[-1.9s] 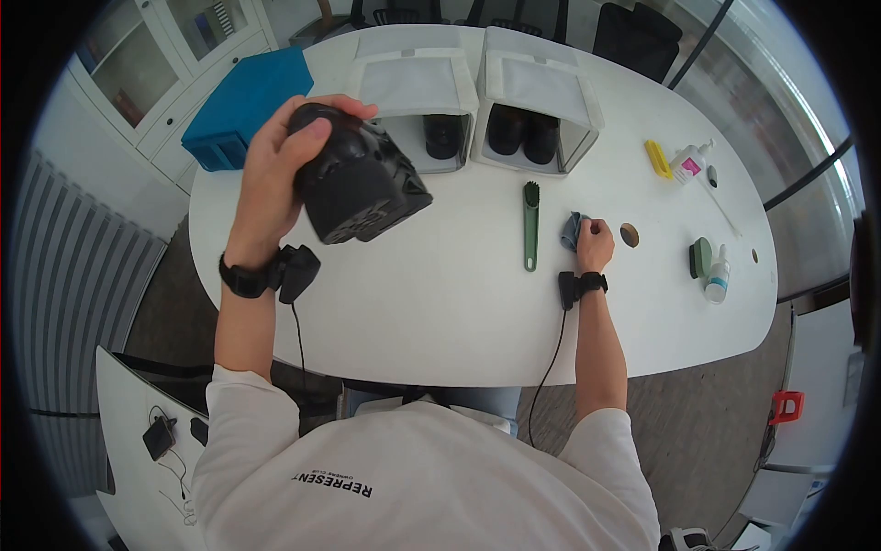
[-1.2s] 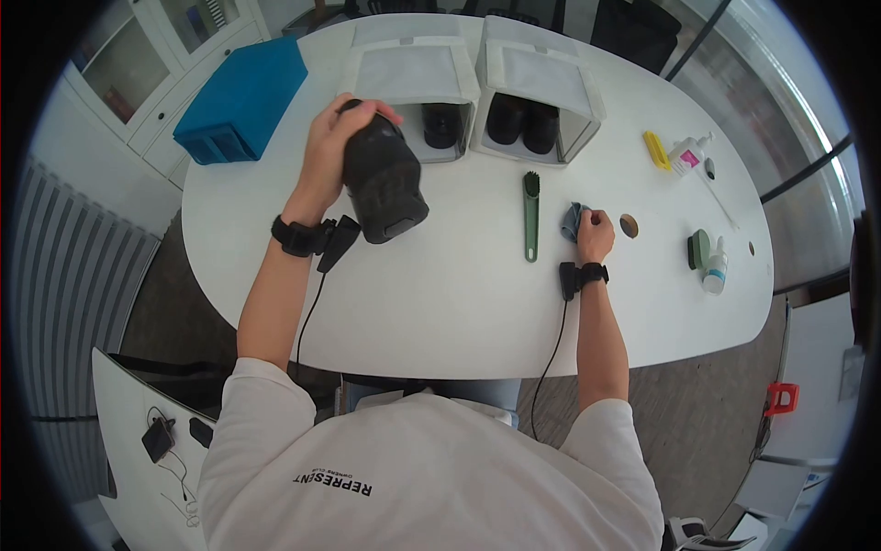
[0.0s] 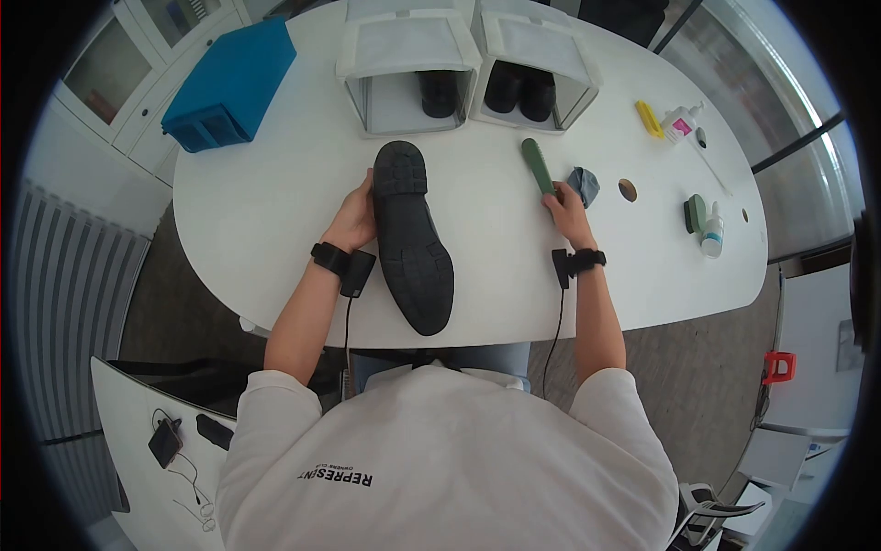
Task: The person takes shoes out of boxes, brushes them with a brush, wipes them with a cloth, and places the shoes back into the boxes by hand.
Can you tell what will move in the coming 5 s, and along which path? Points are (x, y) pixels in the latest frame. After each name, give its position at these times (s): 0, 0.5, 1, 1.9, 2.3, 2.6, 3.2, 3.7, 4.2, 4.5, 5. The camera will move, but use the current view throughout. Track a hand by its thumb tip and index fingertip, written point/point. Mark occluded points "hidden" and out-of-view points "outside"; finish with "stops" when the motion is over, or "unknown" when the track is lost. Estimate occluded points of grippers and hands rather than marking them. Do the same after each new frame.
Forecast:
black leather lace-up shoe: (410, 237) (423, 247) (427, 250) (426, 250) (424, 251) (425, 250) (386, 185) (425, 164) (433, 226) (432, 219) (434, 213)
green long-handled shoe brush: (540, 171) (476, 180) (448, 203) (459, 205) (459, 212) (469, 194) (518, 195) (525, 204) (523, 244) (487, 281) (508, 262)
left hand: (370, 168)/(399, 172) (390, 178)/(419, 188) (392, 178)/(419, 189) (389, 177)/(417, 187) (390, 177)/(417, 188) (390, 178)/(419, 190) (329, 126)/(369, 121) (424, 213)/(421, 158) (439, 276)/(439, 236) (437, 265)/(442, 220) (444, 243)/(465, 231)
right hand: (545, 195)/(547, 188) (513, 204)/(498, 197) (486, 205)/(479, 204) (494, 210)/(488, 210) (496, 219)/(488, 220) (501, 210)/(493, 211) (540, 217)/(534, 232) (548, 227)/(541, 241) (556, 252)/(549, 274) (529, 263)/(522, 264) (552, 263)/(551, 260)

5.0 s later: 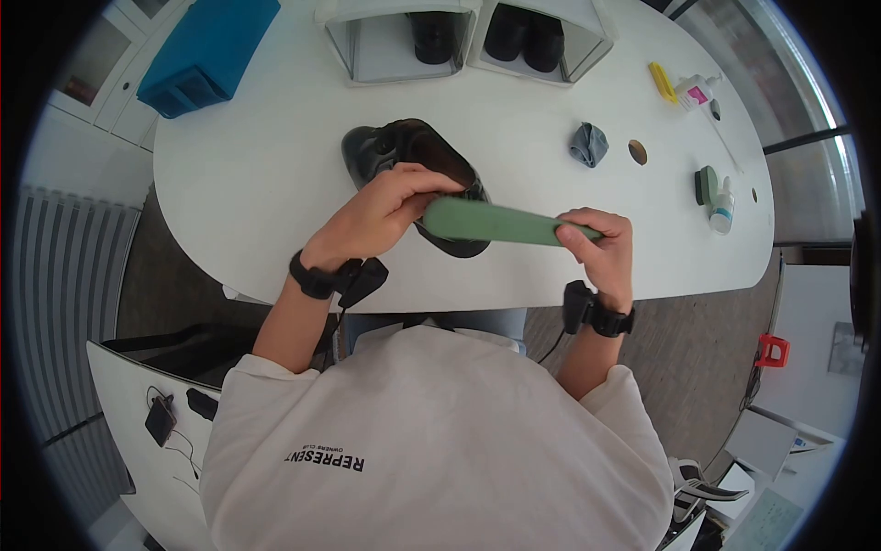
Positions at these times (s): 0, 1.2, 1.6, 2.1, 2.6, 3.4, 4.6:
black leather lace-up shoe: (421, 168) (428, 170) (422, 190) (425, 183) (440, 198) (403, 175) (403, 179)
green long-handled shoe brush: (507, 225) (528, 214) (497, 229) (509, 232) (476, 254) (461, 216) (457, 185)
left hand: (433, 202)/(457, 188) (412, 137)/(426, 141) (396, 146)/(404, 173) (372, 132)/(389, 168) (404, 154)/(388, 202) (319, 146)/(332, 189) (308, 158)/(320, 199)
right hand: (557, 228)/(555, 225) (570, 223)/(561, 222) (541, 223)/(532, 223) (547, 228)/(533, 233) (522, 231)/(509, 231) (503, 216)/(488, 225) (495, 202)/(486, 208)

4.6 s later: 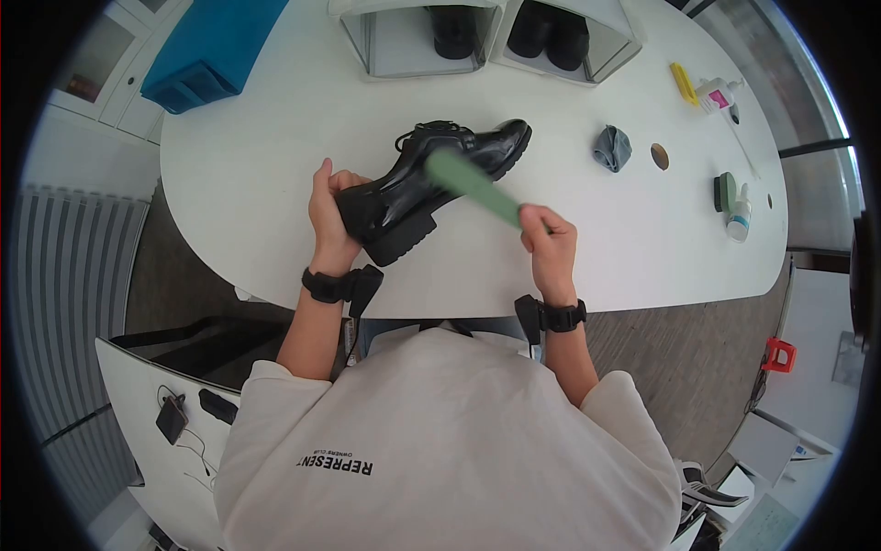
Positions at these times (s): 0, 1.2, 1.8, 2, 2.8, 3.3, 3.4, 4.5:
black leather lace-up shoe: (424, 183) (440, 199) (417, 180) (418, 181) (418, 177) (419, 183) (420, 174) (448, 179)
green long-handled shoe brush: (480, 190) (487, 176) (486, 176) (487, 194) (468, 219) (473, 172) (471, 199) (549, 164)
left hand: (324, 159)/(337, 203) (354, 179)/(348, 220) (344, 182)/(341, 210) (344, 182)/(341, 209) (340, 183)/(346, 208) (330, 185)/(347, 214) (330, 186)/(347, 214) (397, 200)/(388, 179)
right hand: (519, 210)/(509, 214) (532, 205)/(517, 210) (519, 209)/(511, 210) (525, 209)/(520, 210) (515, 216)/(507, 221) (532, 188)/(517, 204) (531, 192)/(518, 210) (570, 207)/(556, 206)

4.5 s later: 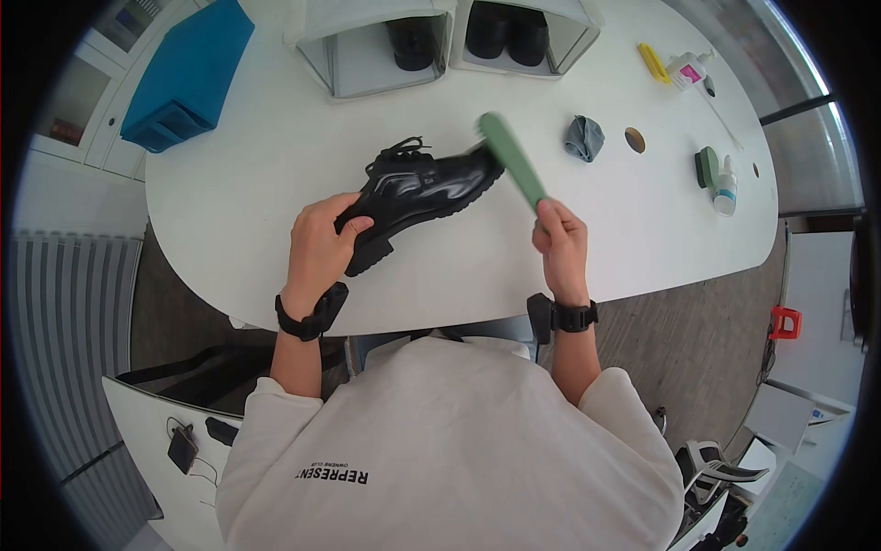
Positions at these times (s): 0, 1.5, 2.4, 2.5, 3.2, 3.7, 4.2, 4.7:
black leather lace-up shoe: (416, 191) (419, 183) (419, 180) (418, 181) (437, 205) (435, 221) (439, 203) (440, 202)
green long-handled shoe brush: (516, 164) (481, 203) (487, 210) (501, 204) (549, 185) (515, 218) (510, 252) (520, 264)
left hand: (368, 218)/(358, 199) (361, 198)/(357, 181) (360, 194)/(355, 175) (359, 195)/(355, 176) (382, 231)/(375, 218) (385, 240)/(397, 228) (417, 224)/(413, 196) (427, 221)/(409, 205)
right hand: (541, 204)/(528, 205) (516, 232)/(509, 236) (526, 232)/(521, 235) (532, 229)/(526, 232) (574, 217)/(555, 233) (552, 241)/(545, 225) (553, 258)/(544, 248) (564, 251)/(554, 250)

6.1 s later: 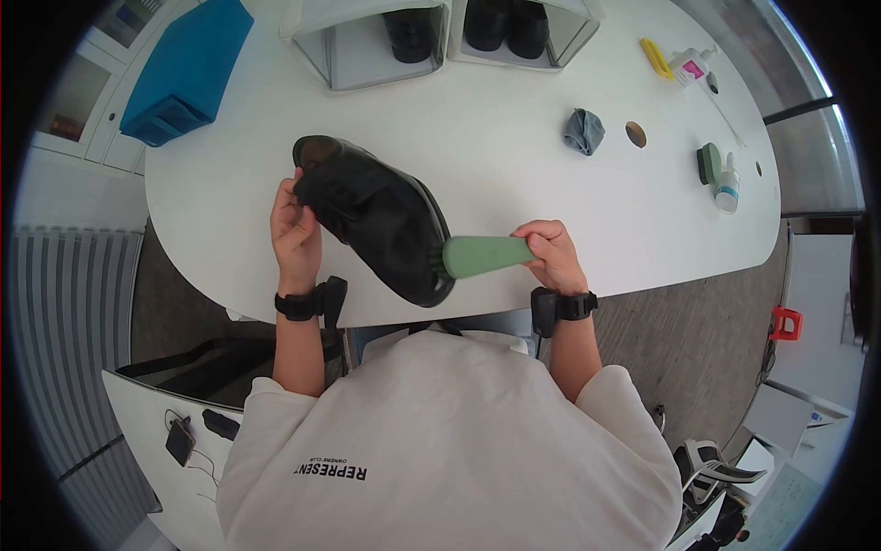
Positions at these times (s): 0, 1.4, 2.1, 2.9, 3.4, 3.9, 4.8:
black leather lace-up shoe: (374, 219) (401, 247) (405, 258) (406, 253) (391, 241) (403, 234) (405, 225)
green long-handled shoe brush: (493, 253) (477, 250) (443, 218) (475, 207) (443, 302) (457, 224) (454, 238)
left hand: (312, 207)/(310, 182) (357, 220)/(363, 199) (352, 205)/(362, 223) (353, 189)/(368, 201) (338, 175)/(352, 193) (345, 179)/(370, 178) (371, 213)/(377, 196)
right hand: (530, 232)/(511, 233) (517, 234)/(503, 238) (486, 213)/(470, 214) (512, 223)/(499, 224) (487, 268)/(474, 269) (497, 223)/(485, 223) (504, 219)/(490, 221)

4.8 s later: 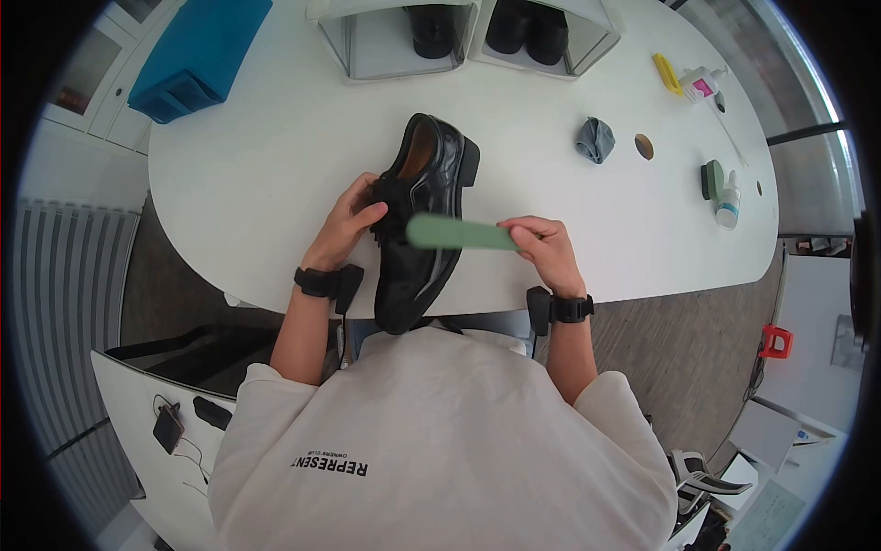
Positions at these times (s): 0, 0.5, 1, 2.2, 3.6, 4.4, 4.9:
black leather lace-up shoe: (420, 218) (410, 218) (407, 216) (421, 223) (395, 210) (444, 189) (436, 184)
green long-handled shoe brush: (467, 234) (475, 205) (483, 185) (482, 171) (467, 169) (532, 167) (524, 162)
left hand: (387, 203)/(392, 187) (385, 199)/(384, 182) (379, 196)/(381, 179) (385, 220)/(391, 181) (332, 159)/(341, 140) (440, 228)/(446, 204) (428, 217)/(424, 188)
right hand: (517, 219)/(503, 220) (524, 206)/(511, 206) (525, 198)/(512, 198) (527, 183)/(507, 186) (511, 180)/(490, 182) (583, 190)/(556, 183) (574, 196)/(545, 191)

